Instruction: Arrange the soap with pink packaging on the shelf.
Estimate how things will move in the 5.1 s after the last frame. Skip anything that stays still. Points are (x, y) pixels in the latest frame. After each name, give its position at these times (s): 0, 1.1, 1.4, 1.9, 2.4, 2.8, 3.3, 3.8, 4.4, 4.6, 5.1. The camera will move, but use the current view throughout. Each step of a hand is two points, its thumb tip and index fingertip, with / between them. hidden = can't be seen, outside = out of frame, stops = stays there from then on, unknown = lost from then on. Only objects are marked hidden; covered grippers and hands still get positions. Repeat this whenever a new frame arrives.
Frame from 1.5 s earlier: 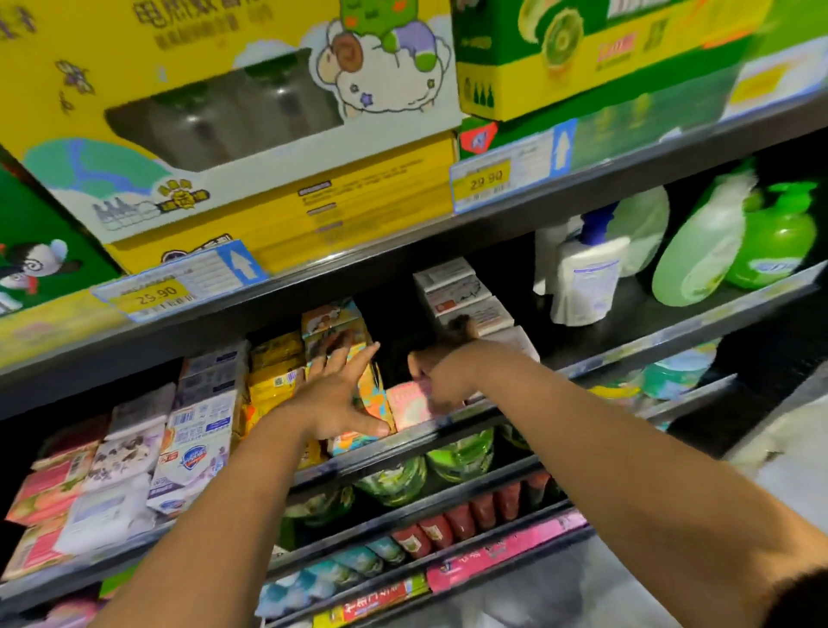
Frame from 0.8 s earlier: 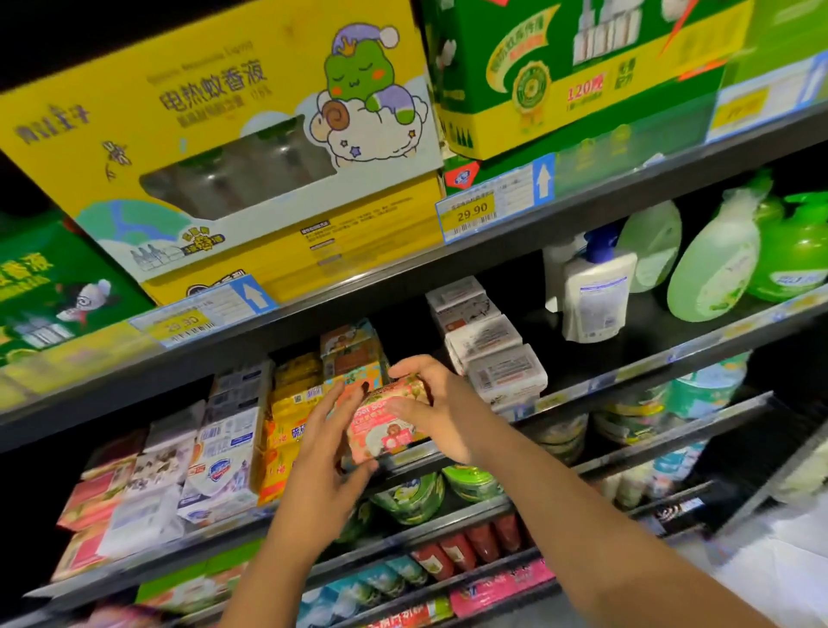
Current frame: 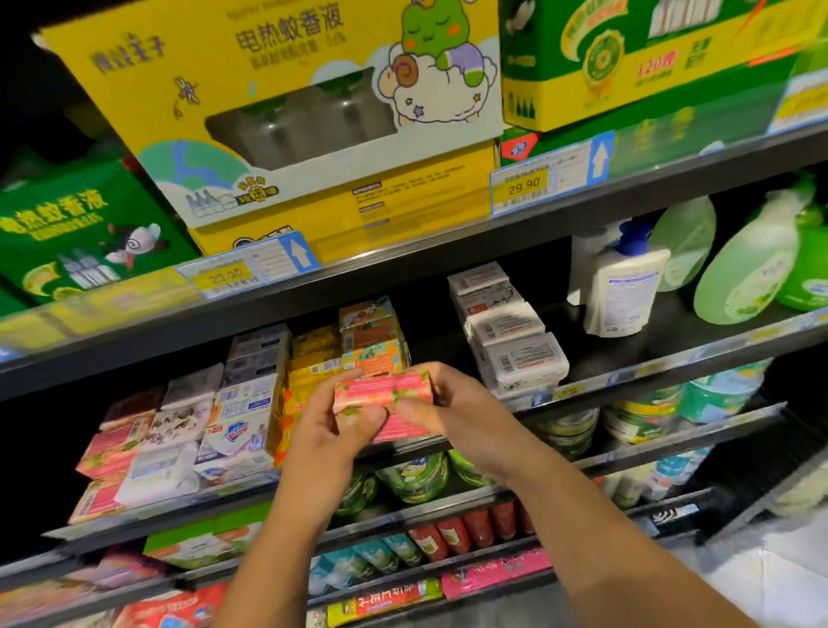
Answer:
pink soap box: (383, 399) (373, 397) (382, 408) (374, 417) (373, 405) (372, 414) (376, 433) (379, 418) (385, 397) (385, 392) (440, 385)
left hand: (387, 400)/(370, 367) (368, 409)/(357, 383) (380, 434)/(361, 383) (358, 416)/(348, 383) (351, 427)/(333, 389) (396, 436)/(355, 381) (408, 474)/(373, 413) (363, 398)/(354, 391) (376, 407)/(370, 364) (389, 411)/(369, 383) (400, 349)/(397, 332)
right hand: (394, 401)/(390, 378) (388, 414)/(383, 382) (398, 383)/(396, 366) (388, 402)/(391, 384) (387, 439)/(387, 393) (373, 468)/(375, 402) (374, 462)/(380, 381) (387, 423)/(400, 399) (402, 383)/(404, 379) (394, 421)/(412, 382) (450, 419)/(430, 354)

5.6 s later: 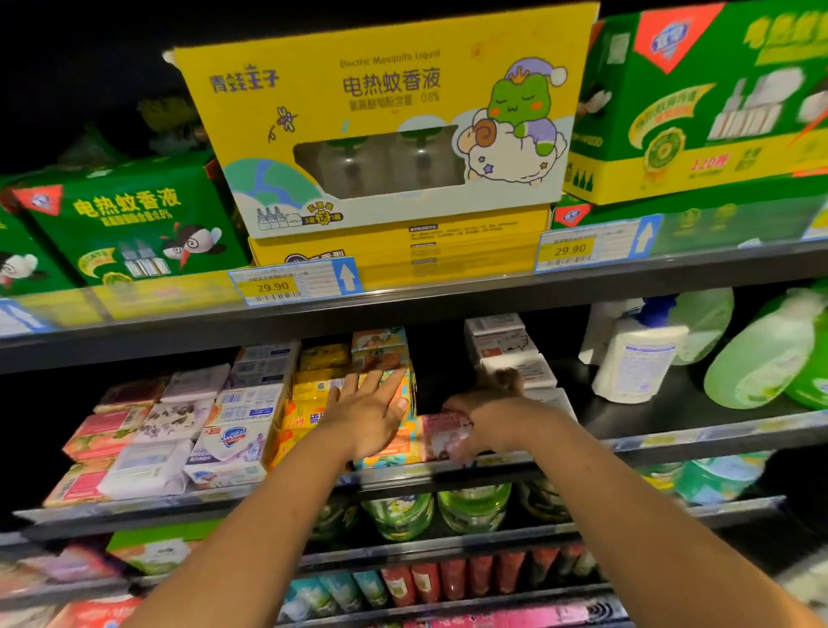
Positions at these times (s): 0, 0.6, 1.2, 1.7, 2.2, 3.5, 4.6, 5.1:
pink soap box: (106, 433) (106, 433) (106, 433) (106, 433) (78, 442) (70, 440) (328, 405) (342, 404)
pink soap box: (132, 394) (132, 394) (132, 394) (132, 394) (132, 394) (129, 383) (448, 382) (438, 395)
left hand: (402, 397)/(400, 366) (408, 410)/(401, 368) (260, 426)/(278, 397) (118, 435)/(123, 406) (94, 453)/(79, 433) (93, 446)/(76, 434) (341, 420)/(322, 376) (355, 423)/(329, 382)
right hand: (450, 461)/(442, 402) (447, 456)/(431, 406) (355, 426)/(346, 393) (161, 461)/(175, 402) (112, 449)/(132, 394) (140, 412)/(158, 384) (469, 414)/(466, 356) (462, 414)/(450, 369)

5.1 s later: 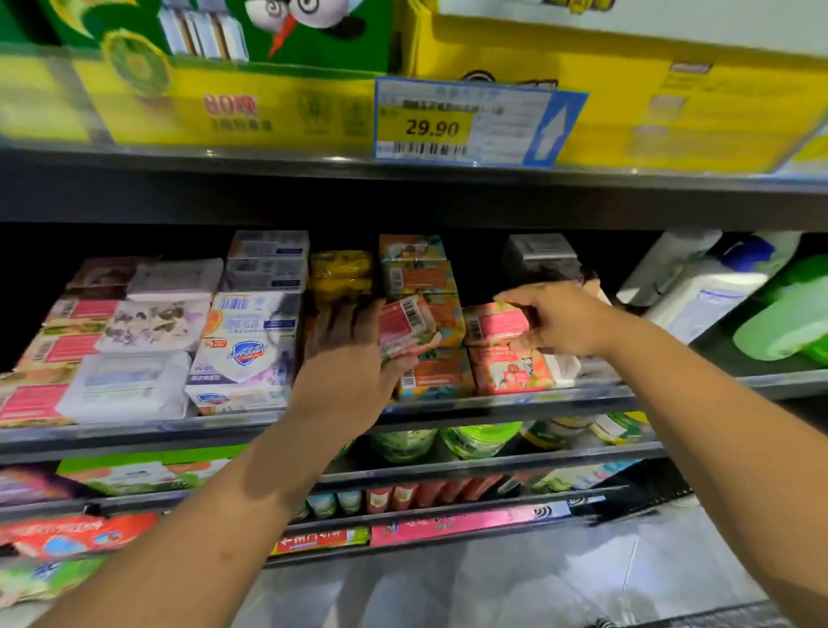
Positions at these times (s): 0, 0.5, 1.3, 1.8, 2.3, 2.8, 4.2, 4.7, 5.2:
pink soap box: (406, 325) (463, 296) (495, 300) (486, 303) stops
pink soap box: (106, 274) (106, 274) (106, 274) (106, 274) (106, 274) (106, 274) (102, 273) (11, 251) (109, 291)
left hand: (410, 349)/(371, 296) (464, 313)/(430, 263) (498, 322)/(481, 279) unknown
right hand: (517, 346)/(502, 295) (527, 358)/(541, 283) (519, 356)/(539, 287) (521, 358)/(542, 284) (475, 328)/(508, 288) (196, 316)/(234, 280) (134, 301)/(118, 256) (1, 266)/(20, 235) (84, 309)/(144, 288)

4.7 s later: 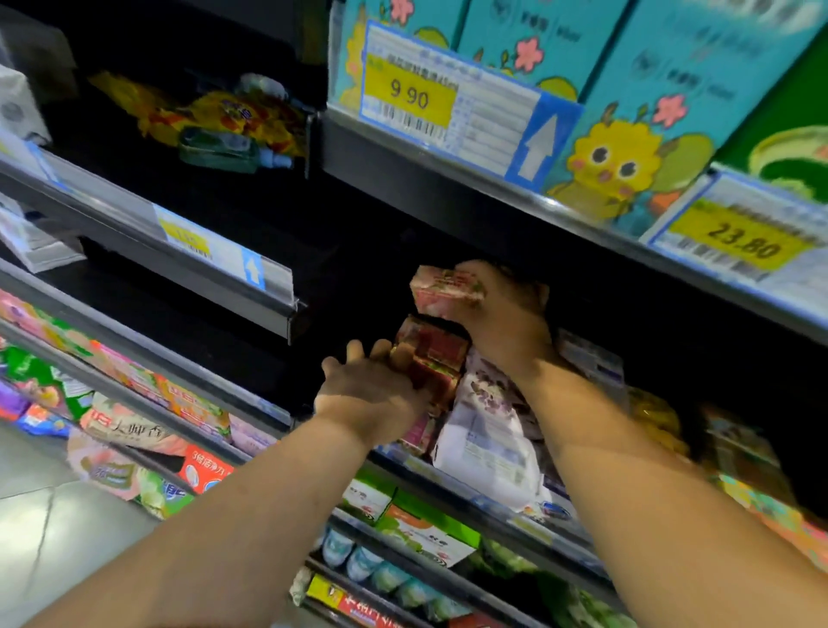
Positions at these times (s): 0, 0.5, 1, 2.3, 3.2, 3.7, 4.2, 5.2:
pink soap box: (448, 290) (519, 364) (513, 370) (822, 536) outside outside (800, 490) hidden
pink soap box: (433, 343) (437, 346) (437, 339) (692, 444) (797, 509) (803, 514) (810, 519) (815, 481)
left hand: (436, 383)/(407, 363) (444, 359)/(409, 296) (444, 374)/(430, 295) (667, 484)/(671, 426) outside/(795, 450) unknown
right hand: (440, 300)/(449, 276) (504, 374)/(527, 367) (514, 404)/(532, 352) (796, 587)/(805, 520) outside (826, 523)/outside (819, 522)/(816, 464) outside

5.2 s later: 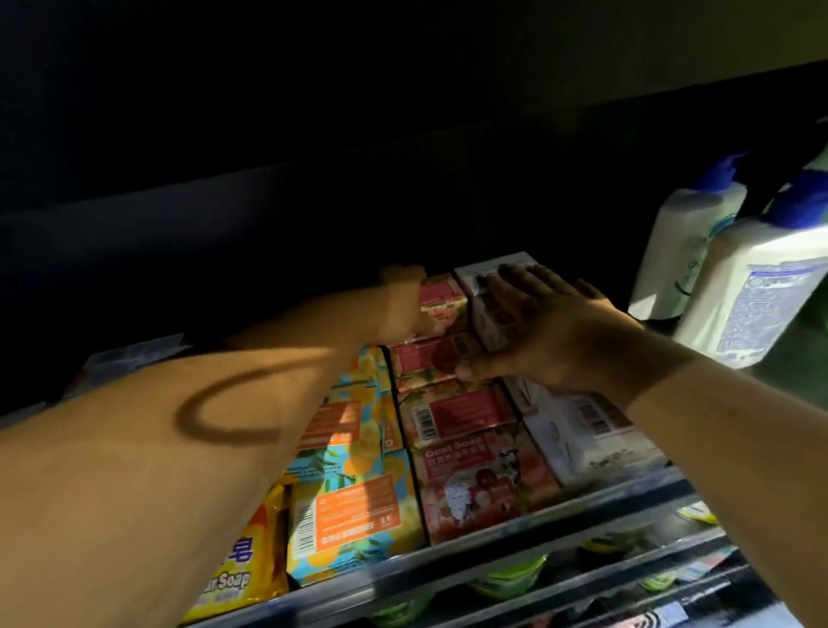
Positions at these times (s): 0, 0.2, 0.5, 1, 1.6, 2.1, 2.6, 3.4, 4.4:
pink soap box: (439, 303) (436, 302) (419, 303) stops
left hand: (440, 327)/(424, 291) (437, 330)/(421, 281) (400, 361)/(381, 309) (97, 499)/(137, 444) outside outside outside outside outside
right hand: (455, 370)/(482, 266) (454, 367)/(482, 263) (454, 359)/(478, 269) (320, 374)/(413, 412) outside outside outside outside outside

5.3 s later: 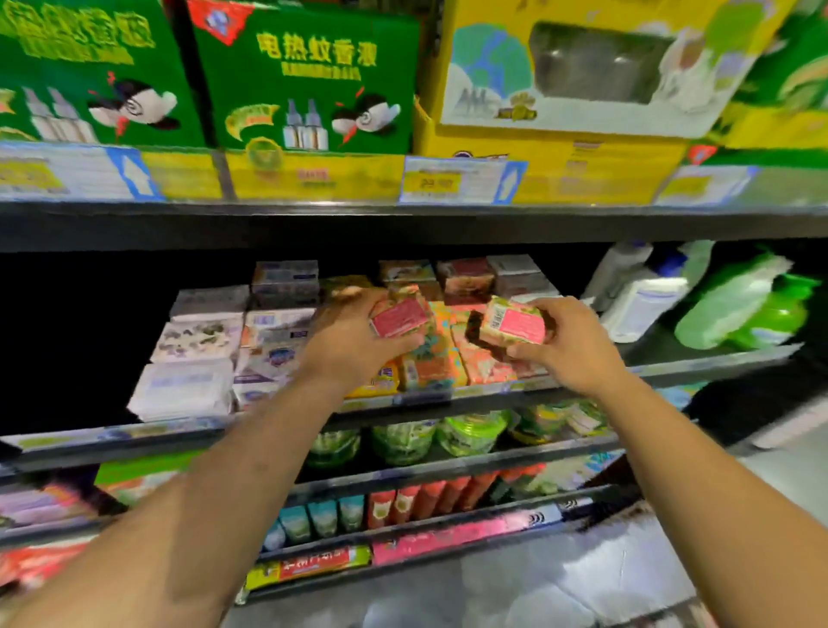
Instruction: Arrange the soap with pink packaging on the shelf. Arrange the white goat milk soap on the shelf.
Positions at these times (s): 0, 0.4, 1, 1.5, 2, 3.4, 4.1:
pink soap box: (514, 324) (492, 293) (480, 298) stops
pink soap box: (400, 316) (425, 302) (429, 305) (495, 320) stops
white goat milk soap box: (561, 348) (561, 348) (561, 348) (561, 348) (561, 348) (492, 349) (322, 368)
left hand: (423, 337)/(388, 296) (430, 316)/(397, 287) (425, 326)/(407, 318) (504, 329)/(485, 300) (504, 333)/(493, 295) (461, 381)/(487, 335) (298, 403)/(305, 341)
right hand: (506, 352)/(519, 321) (498, 312)/(501, 278) (495, 316)/(503, 261) (526, 305)/(524, 278) (532, 301)/(528, 281) (485, 376)/(497, 327) (346, 345)/(336, 338)

